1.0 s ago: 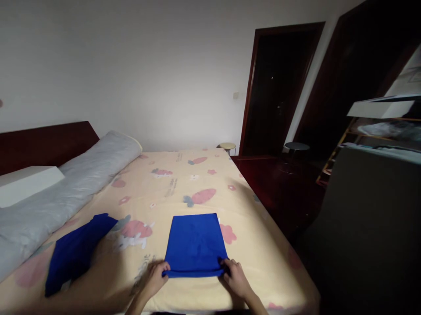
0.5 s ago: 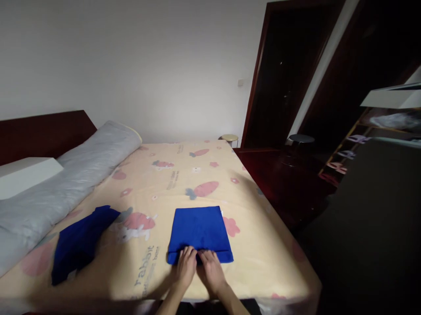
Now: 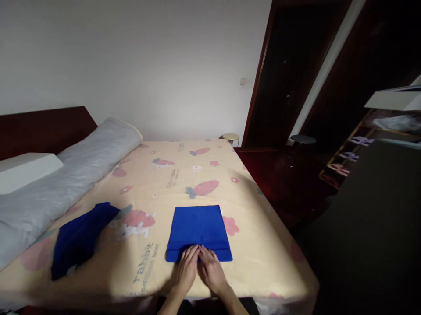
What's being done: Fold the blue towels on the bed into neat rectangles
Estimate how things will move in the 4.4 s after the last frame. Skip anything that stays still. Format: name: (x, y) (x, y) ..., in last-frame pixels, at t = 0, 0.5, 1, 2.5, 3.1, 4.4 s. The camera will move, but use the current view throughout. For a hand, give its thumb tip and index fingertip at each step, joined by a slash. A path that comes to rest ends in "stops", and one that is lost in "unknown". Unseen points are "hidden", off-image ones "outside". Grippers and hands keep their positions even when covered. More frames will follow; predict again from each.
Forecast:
blue towel: (199, 232) (198, 231) (198, 231) (197, 232) (198, 245) (199, 240)
left hand: (188, 258)/(197, 246) (189, 258)/(194, 243) (186, 250)/(188, 237) (175, 269)/(189, 256) unknown
right hand: (204, 261)/(197, 249) (201, 254)/(199, 243) (206, 244)/(206, 234) (227, 268)/(215, 255) (233, 273)/(224, 268) (219, 256)/(216, 246)

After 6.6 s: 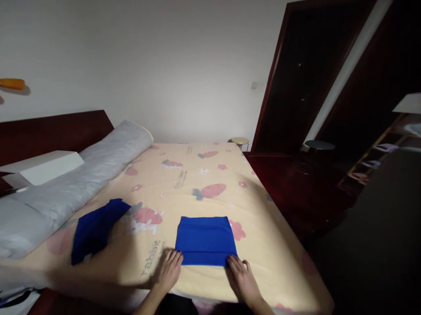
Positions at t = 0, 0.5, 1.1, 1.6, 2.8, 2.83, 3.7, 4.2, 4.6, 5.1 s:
blue towel: (205, 241) (202, 251) (203, 252) (202, 251) (202, 250) (202, 250) (202, 251) (202, 251) (203, 248) (202, 245)
left hand: (175, 263)/(183, 255) (172, 265)/(179, 258) (182, 263)/(187, 251) (178, 256)/(179, 244) (189, 249)/(191, 239) (193, 250)/(196, 239) (179, 228)/(179, 229) (194, 244)/(196, 231) (183, 266)/(192, 253) (180, 264)/(188, 252)
right hand: (232, 270)/(225, 259) (228, 270)/(223, 259) (227, 265)/(226, 251) (226, 257)/(227, 247) (210, 249)/(209, 239) (206, 249)/(206, 238) (231, 231)/(228, 230) (206, 246)/(206, 234) (219, 266)/(214, 251) (223, 266)/(217, 254)

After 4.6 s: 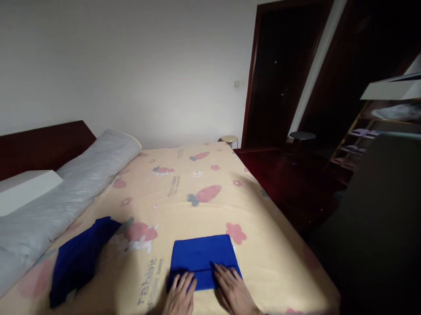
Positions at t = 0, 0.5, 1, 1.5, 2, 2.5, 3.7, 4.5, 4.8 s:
left hand: (184, 286)/(192, 270) (181, 284)/(188, 268) (173, 283)/(181, 274) (194, 279)/(196, 260) (196, 268)/(199, 254) (204, 278)/(208, 258) (179, 281)/(190, 262) (195, 266)/(200, 245) (178, 270)/(183, 247)
right hand: (224, 279)/(216, 262) (228, 278)/(220, 265) (238, 276)/(233, 273) (217, 278)/(213, 258) (213, 266)/(210, 255) (212, 277)/(208, 260) (230, 274)/(222, 258) (213, 267)/(205, 245) (228, 260)/(222, 241)

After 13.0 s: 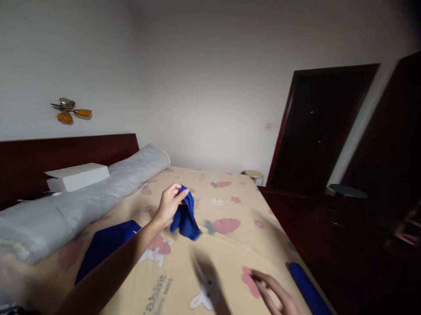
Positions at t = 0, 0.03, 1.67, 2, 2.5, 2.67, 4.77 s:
blue towel: (185, 215) (196, 224) outside outside outside outside (214, 308)
left hand: (188, 189)/(182, 192) (194, 193)/(188, 196) (158, 287)/(158, 283) unknown

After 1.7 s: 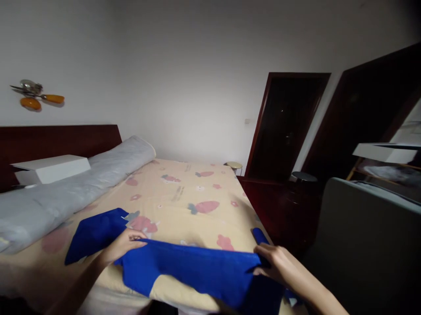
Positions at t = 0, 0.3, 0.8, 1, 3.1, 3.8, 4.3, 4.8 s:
blue towel: (201, 272) (198, 271) (198, 272) (199, 278) (194, 267) (197, 259) (196, 253) (195, 258)
right hand: (253, 264)/(258, 263) (279, 263)/(269, 261) (297, 268)/(300, 272) (286, 258)/(290, 262) (250, 249)/(247, 249) (253, 241)/(253, 244) (235, 235)/(237, 231) (229, 246)/(232, 238)

